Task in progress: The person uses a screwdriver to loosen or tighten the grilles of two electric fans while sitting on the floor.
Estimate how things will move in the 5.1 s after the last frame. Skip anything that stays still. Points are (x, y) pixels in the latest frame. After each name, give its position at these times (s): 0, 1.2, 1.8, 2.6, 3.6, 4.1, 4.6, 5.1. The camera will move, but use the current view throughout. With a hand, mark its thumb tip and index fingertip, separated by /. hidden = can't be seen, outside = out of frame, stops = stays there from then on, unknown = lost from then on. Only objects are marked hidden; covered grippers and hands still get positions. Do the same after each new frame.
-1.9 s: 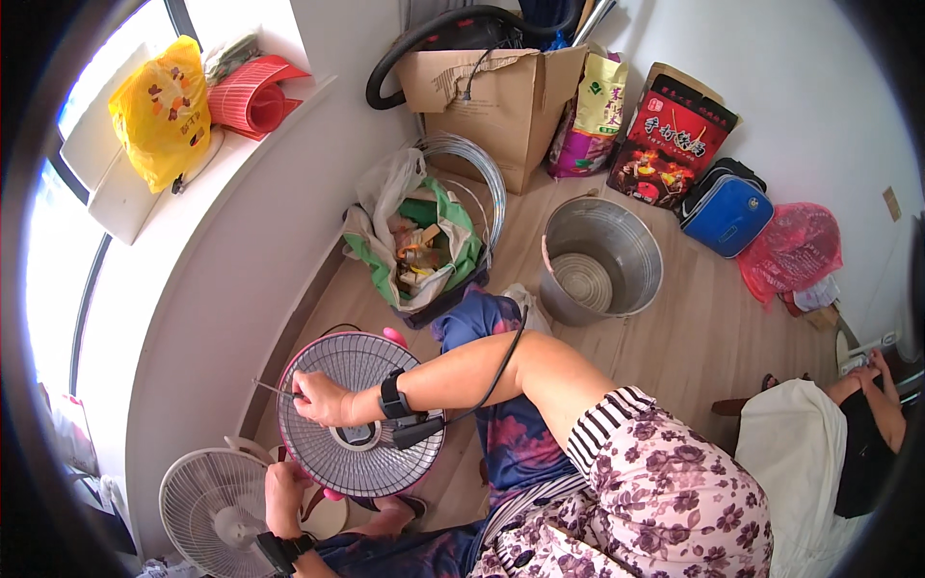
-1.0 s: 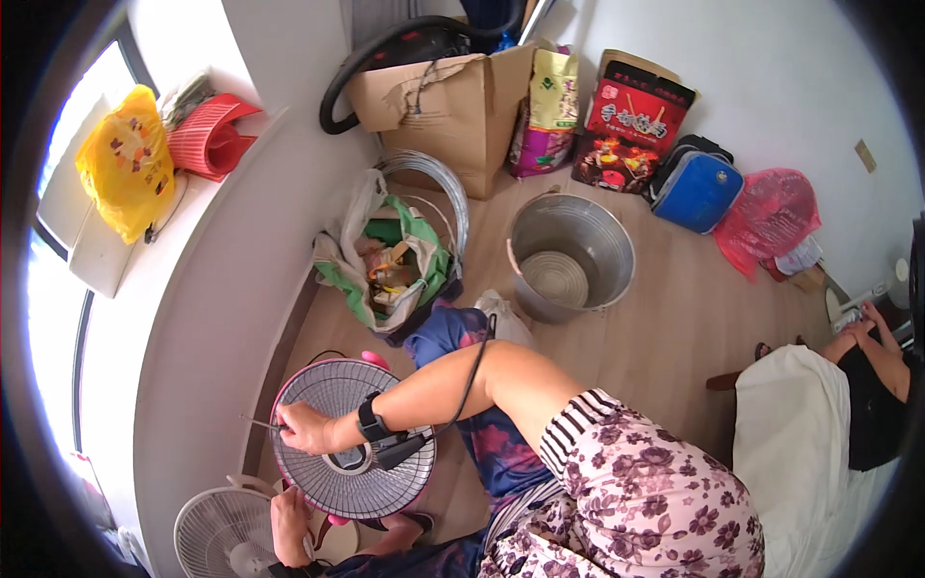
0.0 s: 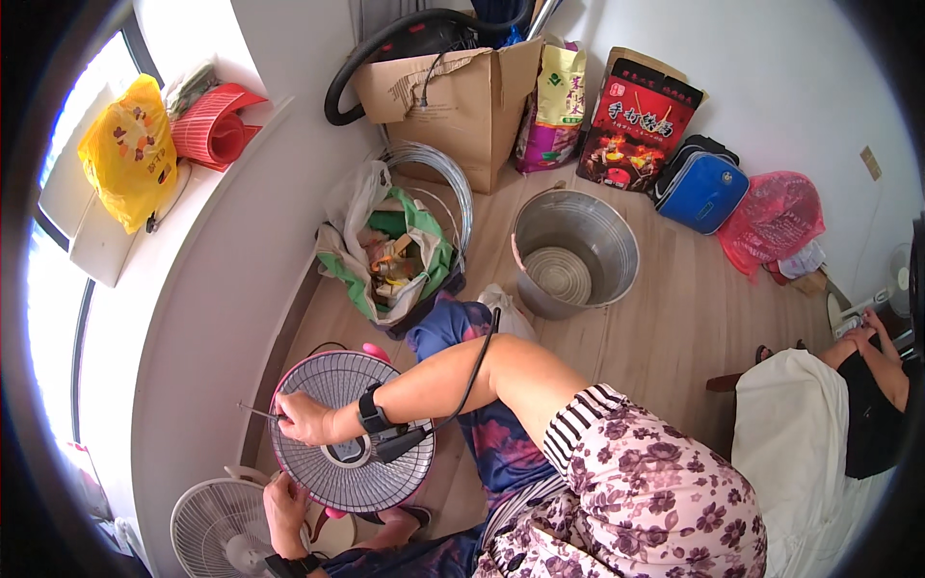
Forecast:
thin screwdriver with dark handle: (273, 416) (272, 416) (270, 416) (269, 414) (262, 407) (261, 393) stops
left hand: (301, 486)/(293, 488) (291, 492)/(289, 486) (291, 490)/(292, 483) (296, 489)/(294, 483) (299, 479)/(297, 474) (252, 478)/(231, 445) (412, 394)/(387, 297) (570, 346)/(537, 223)
right hand: (282, 418)/(282, 409) (281, 419)/(282, 410) (280, 415)/(280, 405) (279, 411)/(277, 401) (270, 408)/(272, 399) (269, 397)/(271, 386) (266, 404)/(265, 389) (255, 403)/(254, 387)

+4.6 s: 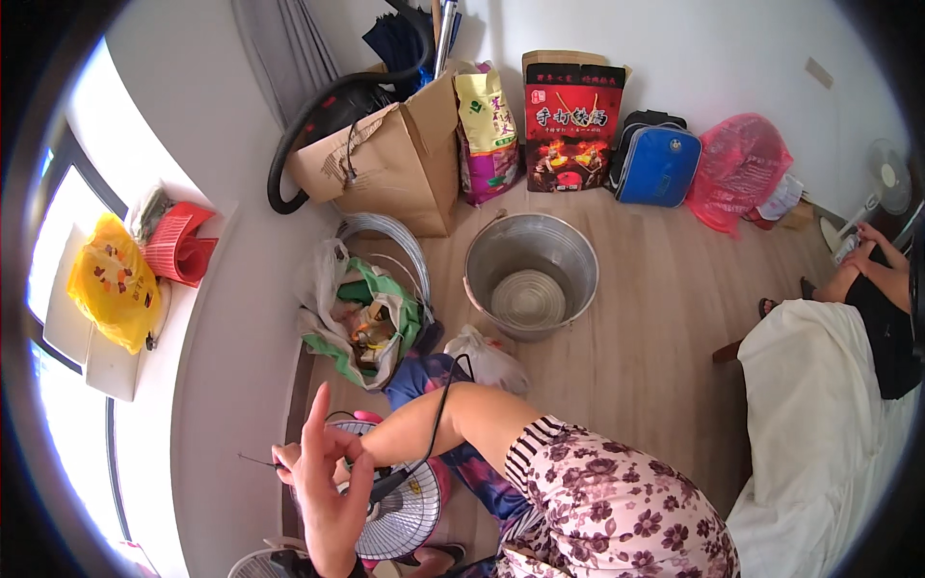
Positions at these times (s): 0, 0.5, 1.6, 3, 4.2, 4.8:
thin screwdriver with dark handle: (272, 464) (270, 467) (279, 469) (292, 464) stops
left hand: (360, 460)/(316, 391) (462, 407)/(401, 307) (443, 515)/(426, 528) (497, 544)/(493, 542) outside outside/(393, 563)
right hand: (281, 481)/(278, 468) (271, 481)/(268, 468) (282, 479)/(278, 469) (302, 466)/(301, 460) stops

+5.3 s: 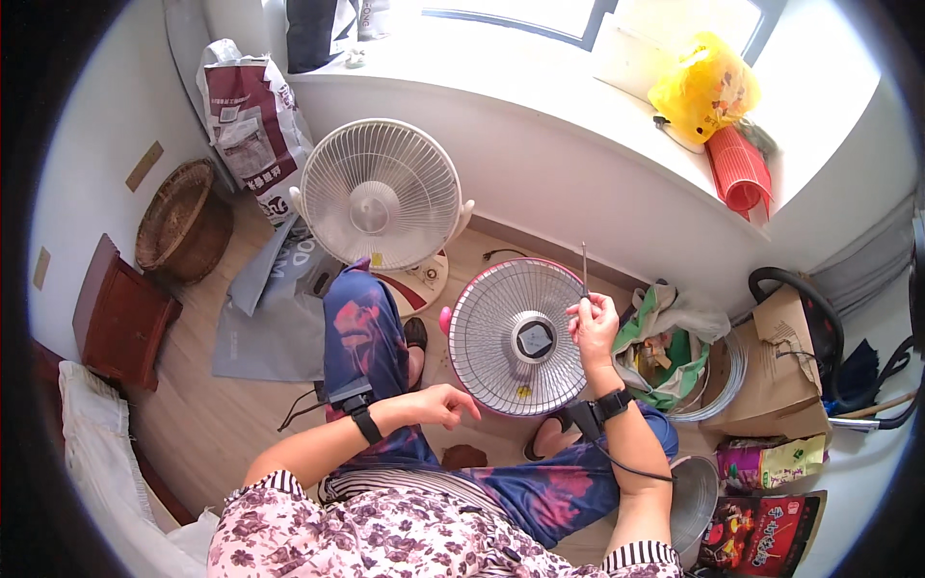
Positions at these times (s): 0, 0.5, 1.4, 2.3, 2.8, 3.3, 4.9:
left hand: (456, 423)/(478, 417) (459, 398)/(478, 390) (391, 335)/(384, 287) (387, 380)/(393, 337) (403, 306)/(385, 232) (399, 273)/(398, 258) (408, 260)/(401, 250)

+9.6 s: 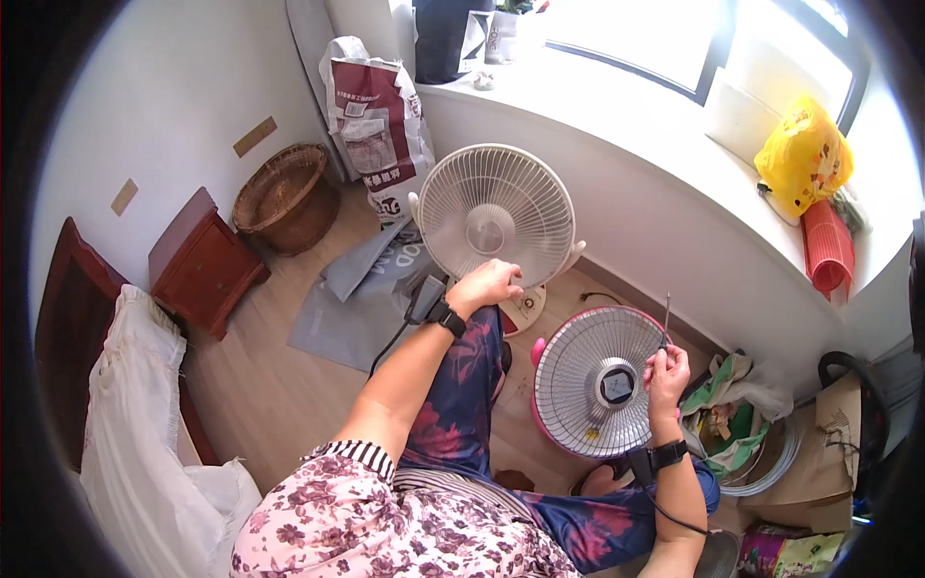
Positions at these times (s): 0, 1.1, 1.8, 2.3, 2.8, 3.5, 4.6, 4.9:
left hand: (521, 290)/(519, 274) (522, 294)/(517, 280) (507, 272)/(524, 249) (509, 285)/(511, 284) (507, 285)/(511, 285) (504, 234)/(478, 215) (484, 230)/(497, 218) (428, 231)/(442, 230)

